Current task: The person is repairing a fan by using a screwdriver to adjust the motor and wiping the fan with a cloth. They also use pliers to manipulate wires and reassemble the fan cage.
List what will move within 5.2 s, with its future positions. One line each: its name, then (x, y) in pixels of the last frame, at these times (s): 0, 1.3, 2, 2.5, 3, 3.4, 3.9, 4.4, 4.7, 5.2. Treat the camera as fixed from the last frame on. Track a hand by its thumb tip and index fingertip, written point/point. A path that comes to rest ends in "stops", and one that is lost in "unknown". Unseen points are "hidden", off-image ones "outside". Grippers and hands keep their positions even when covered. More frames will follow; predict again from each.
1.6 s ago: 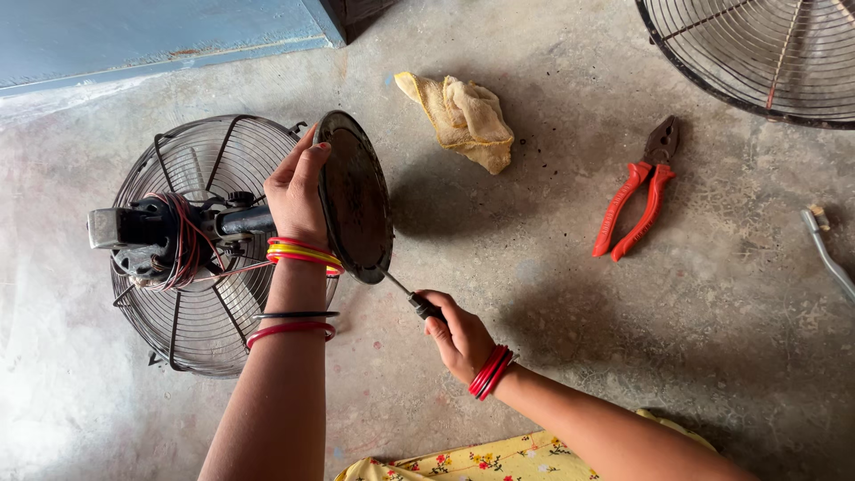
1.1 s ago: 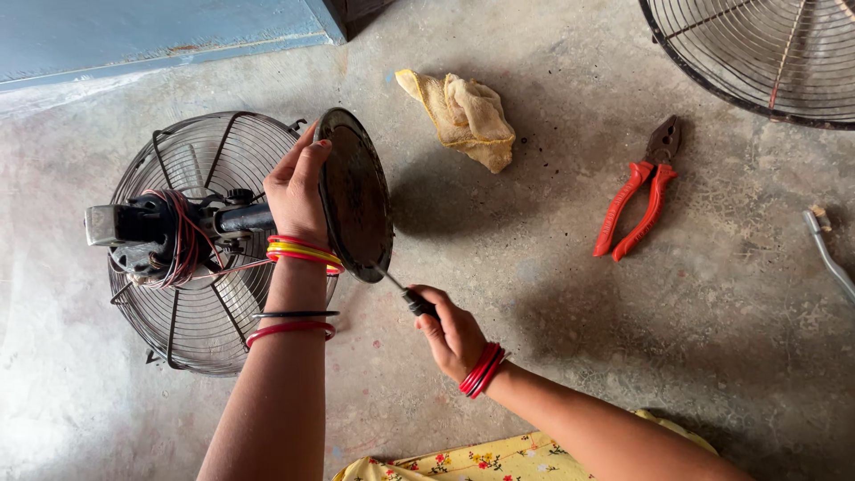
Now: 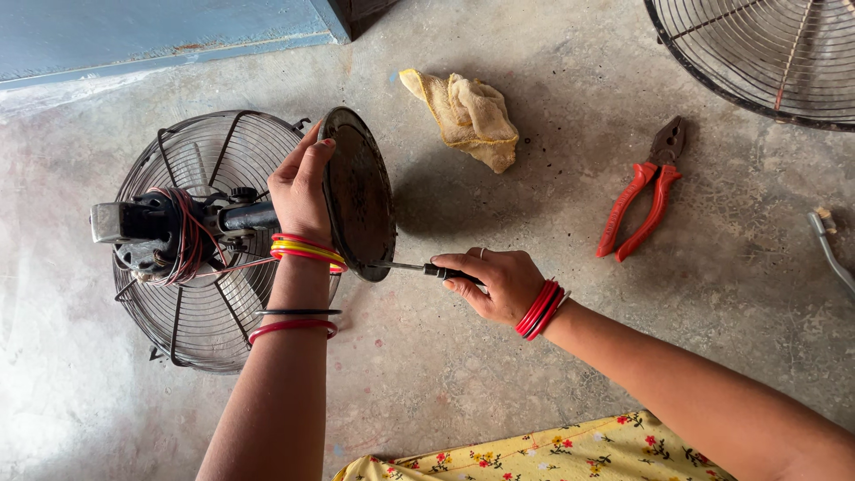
black-handled screwdriver: (437, 271) (433, 260) (436, 261) (435, 261) (434, 258) (435, 257) (434, 256) (436, 270) (422, 284) (432, 284)
right hand: (446, 283)/(435, 259) (453, 268)/(432, 254) (453, 272)/(434, 253) (453, 274)/(434, 255) (453, 269)/(433, 253) (460, 259)/(434, 253) (451, 271)/(439, 250) (440, 285)/(438, 272) (433, 303)/(433, 285) (436, 303)/(431, 278)

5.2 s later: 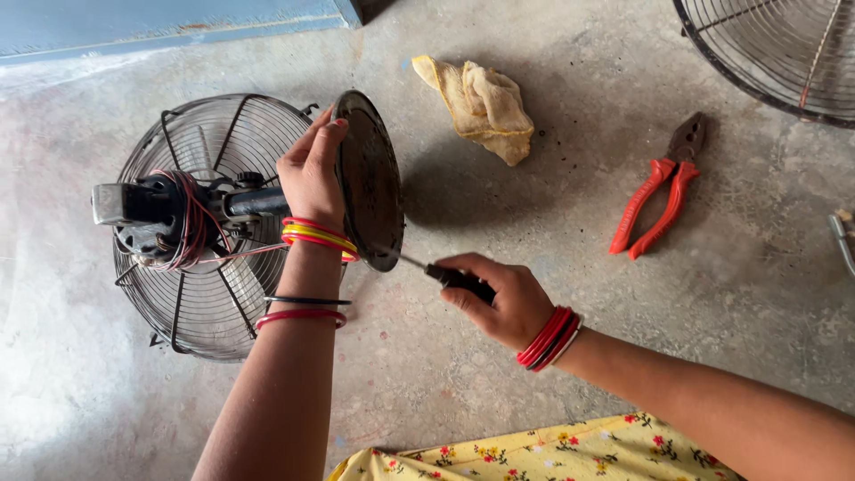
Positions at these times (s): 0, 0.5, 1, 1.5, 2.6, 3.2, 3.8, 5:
black-handled screwdriver: (438, 274) (425, 275) (421, 295) (441, 297) (431, 260) (431, 260) (414, 242) (408, 243)
right hand: (442, 293)/(436, 268) (430, 295)/(424, 276) (431, 313)/(428, 293) (446, 309)/(440, 293) (434, 273)/(439, 267) (433, 272)/(439, 266) (415, 254)/(418, 255) (406, 259)/(412, 260)

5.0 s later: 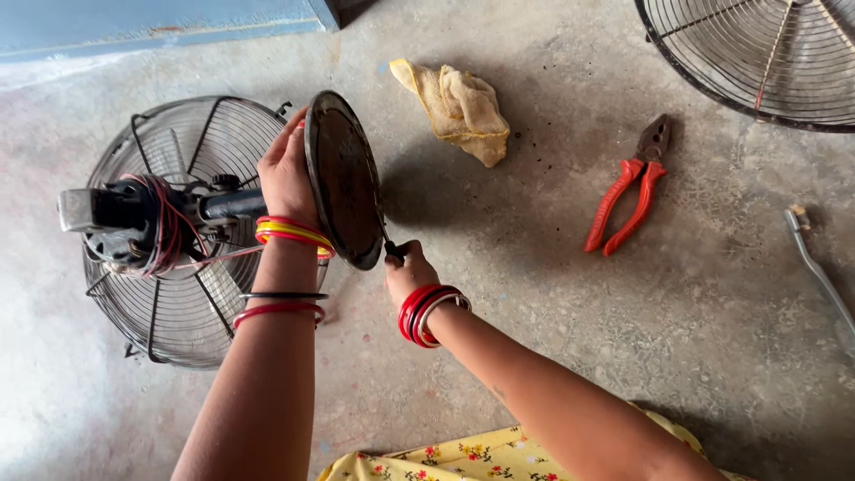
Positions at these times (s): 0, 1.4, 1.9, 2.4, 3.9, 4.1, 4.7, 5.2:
black-handled screwdriver: (391, 249) (404, 226) (415, 168) (379, 210) stops
pale yellow cloth: (461, 111) (461, 111) (461, 111) (401, 116) (347, 124) (349, 118) (373, 150) (376, 215)
right hand: (389, 264)/(395, 265) (407, 241)/(413, 227) (449, 173)/(451, 142) (422, 140)/(418, 113) (348, 167)/(340, 130) (352, 154)/(350, 136) (366, 163)/(376, 149) (363, 238)/(374, 223)

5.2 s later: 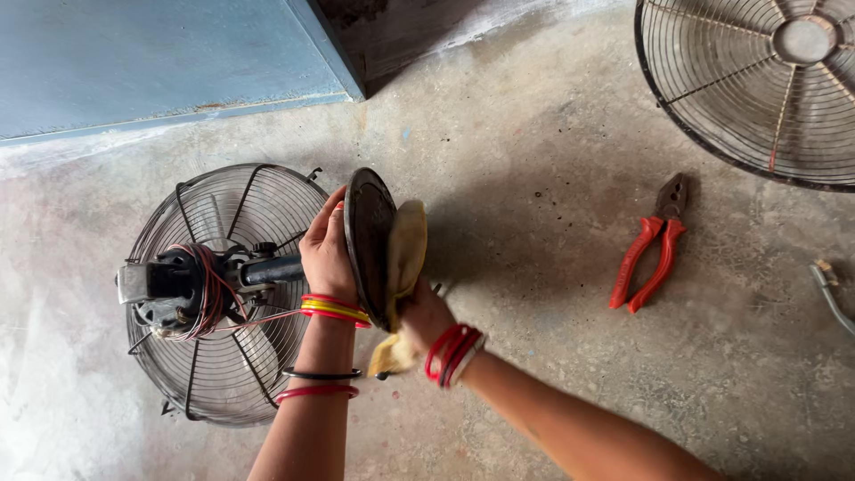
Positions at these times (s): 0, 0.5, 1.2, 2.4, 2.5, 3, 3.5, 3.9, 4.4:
pale yellow cloth: (402, 274) (390, 261) (323, 265) (326, 223) (329, 238) (368, 167) (395, 198) (370, 176) (400, 186)
right hand: (390, 297)/(399, 281) (386, 305)/(387, 269) (348, 279)/(352, 255) (333, 255)/(349, 229) (343, 276)/(344, 250) (376, 192)/(370, 171) (394, 202)/(388, 184) (389, 203)/(385, 193) (405, 211)/(399, 196)

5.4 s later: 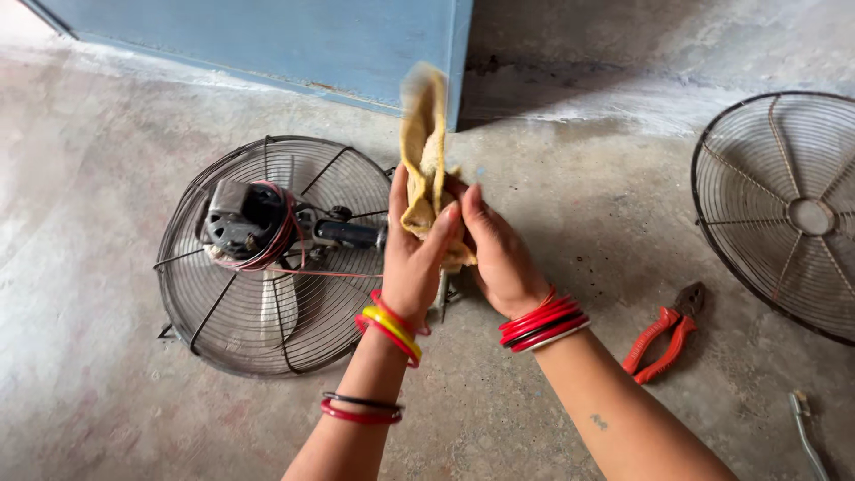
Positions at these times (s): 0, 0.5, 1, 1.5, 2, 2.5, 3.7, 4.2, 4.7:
black table fan with wire cage: (326, 231) (306, 230) (304, 239) (298, 246) (294, 245) (305, 243) (337, 242) (426, 245) (437, 227)
pale yellow cloth: (427, 174) (430, 209) (402, 252) (377, 249) (276, 247) (294, 247) (365, 240) (480, 254) (420, 268)
left hand: (445, 220)/(413, 173) (419, 258)/(424, 235) (412, 303)/(400, 277) (366, 255)/(365, 247) (245, 254)/(257, 270) (250, 247)/(274, 244) (329, 229)/(352, 222) (432, 236)/(434, 249) (402, 265)/(403, 258)
right hand: (478, 195)/(433, 179) (446, 196)/(446, 175) (445, 201)/(451, 183) (409, 223)/(439, 179) (404, 232)/(435, 183) (402, 232)/(433, 182) (449, 239)/(478, 190) (549, 250)/(573, 198) (464, 322)/(456, 308)

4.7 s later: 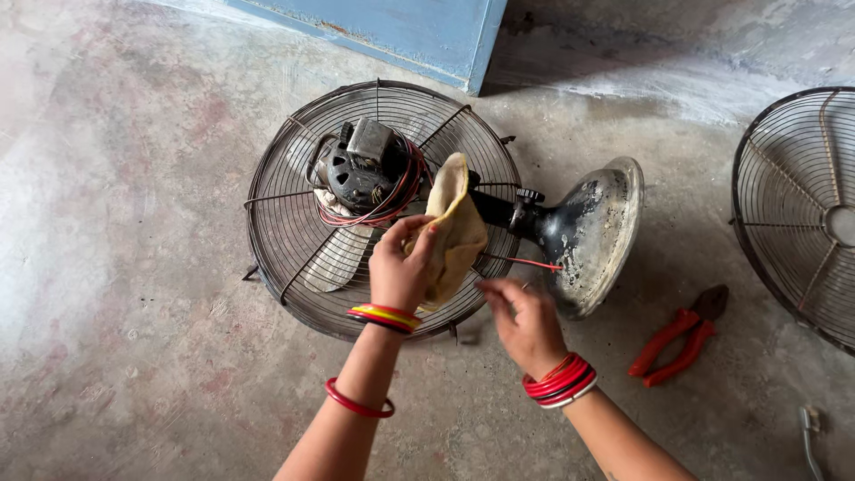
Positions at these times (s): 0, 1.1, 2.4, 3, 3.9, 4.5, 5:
black-handled screwdriver: hidden hidden (486, 324) (507, 322) (500, 304) (452, 218) (414, 165)
pale yellow cloth: (450, 237) (452, 268) (463, 277) (461, 281) (469, 272) (441, 250) (426, 256)
left hand: (433, 232)/(432, 225) (477, 338)/(472, 296) (451, 337)/(489, 310) (449, 335)/(484, 308) (477, 337)/(481, 294) (446, 252)/(437, 243) (428, 209)/(335, 164)
right hand: (492, 295)/(483, 281) (476, 330)/(497, 294) (484, 317)/(493, 311) (509, 331)/(514, 322) (500, 293)/(507, 284) (499, 242)/(496, 222) (454, 184)/(464, 166)

